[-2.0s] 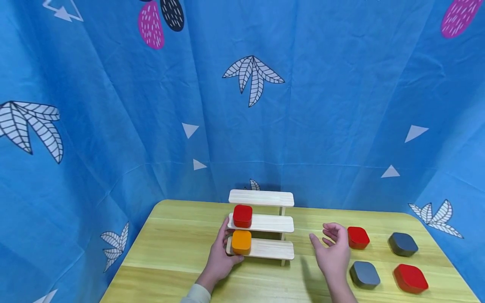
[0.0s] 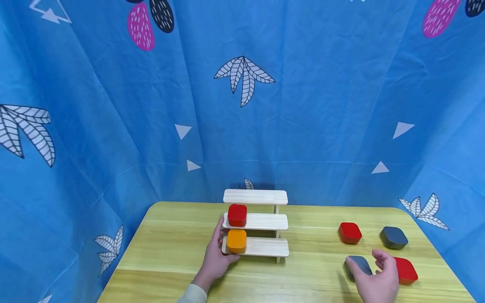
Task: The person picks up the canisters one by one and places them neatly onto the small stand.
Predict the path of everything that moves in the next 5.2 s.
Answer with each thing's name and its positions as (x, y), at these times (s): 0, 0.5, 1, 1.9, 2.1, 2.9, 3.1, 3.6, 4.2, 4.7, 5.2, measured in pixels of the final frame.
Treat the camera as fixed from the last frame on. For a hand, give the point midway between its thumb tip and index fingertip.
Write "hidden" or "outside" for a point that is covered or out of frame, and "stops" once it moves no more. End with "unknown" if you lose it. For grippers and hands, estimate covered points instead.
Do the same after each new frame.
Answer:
gray square canister: (358, 268) (358, 268) (358, 268) (356, 267) (356, 267) (358, 263) (357, 260) (355, 255) (346, 245) (337, 238) (332, 232)
right hand: (361, 252) (361, 255) (357, 256) (353, 261) (353, 262) (357, 258) (357, 256) (355, 250) (349, 242) (339, 235) (333, 229)

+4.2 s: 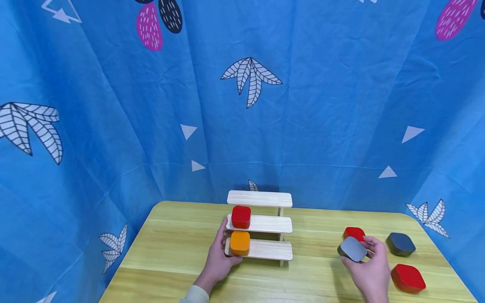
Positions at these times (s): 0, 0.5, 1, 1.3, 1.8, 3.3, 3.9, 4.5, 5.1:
gray square canister: (352, 250) (343, 243) (337, 236) (333, 234) (327, 228) (309, 216) (299, 211) (289, 208) (279, 203)
right hand: (355, 246) (345, 239) (338, 233) (334, 230) (329, 225) (312, 213) (301, 209) (291, 205) (282, 201)

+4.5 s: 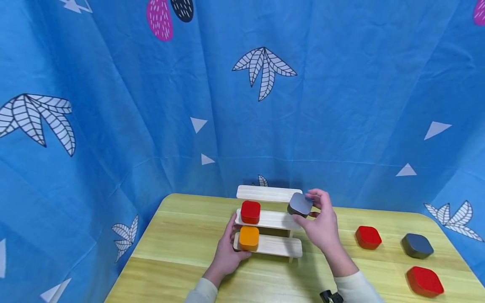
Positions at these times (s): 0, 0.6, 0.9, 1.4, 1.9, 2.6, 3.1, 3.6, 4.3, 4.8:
gray square canister: (300, 205) (291, 201) (285, 198) (278, 196) (273, 194) (263, 191) (257, 189) (255, 188) stops
right hand: (302, 203) (293, 198) (288, 196) (281, 194) (275, 192) (266, 188) (260, 186) (258, 185) stops

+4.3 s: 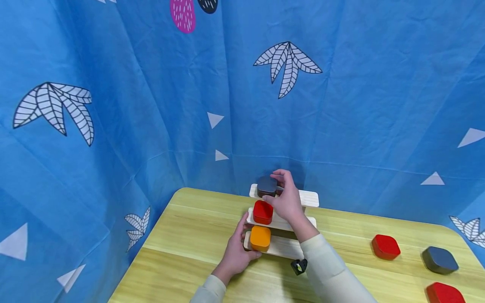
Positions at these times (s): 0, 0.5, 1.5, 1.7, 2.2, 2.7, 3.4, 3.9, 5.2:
right hand: (270, 184) (271, 186) (283, 193) (285, 194) (290, 195) (295, 198) (304, 201) (311, 204) (338, 215)

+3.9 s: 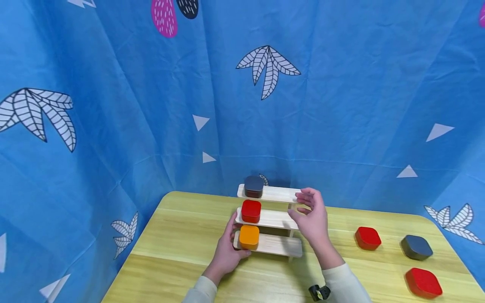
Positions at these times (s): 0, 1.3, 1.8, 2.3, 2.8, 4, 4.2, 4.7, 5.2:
right hand: (296, 200) (322, 210) (334, 214) (345, 219) (354, 224) (369, 233) stops

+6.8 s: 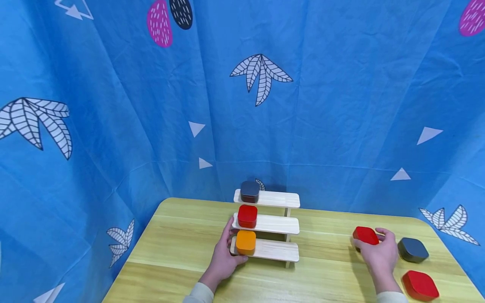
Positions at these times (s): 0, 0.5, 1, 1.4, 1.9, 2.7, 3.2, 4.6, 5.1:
red square canister: (365, 237) (363, 232) (356, 226) (354, 223) (352, 221) (347, 213) (340, 208) (323, 201) (316, 199)
right hand: (365, 232) (365, 228) (358, 223) (356, 220) (354, 218) (352, 210) (345, 205) (328, 197) (321, 194)

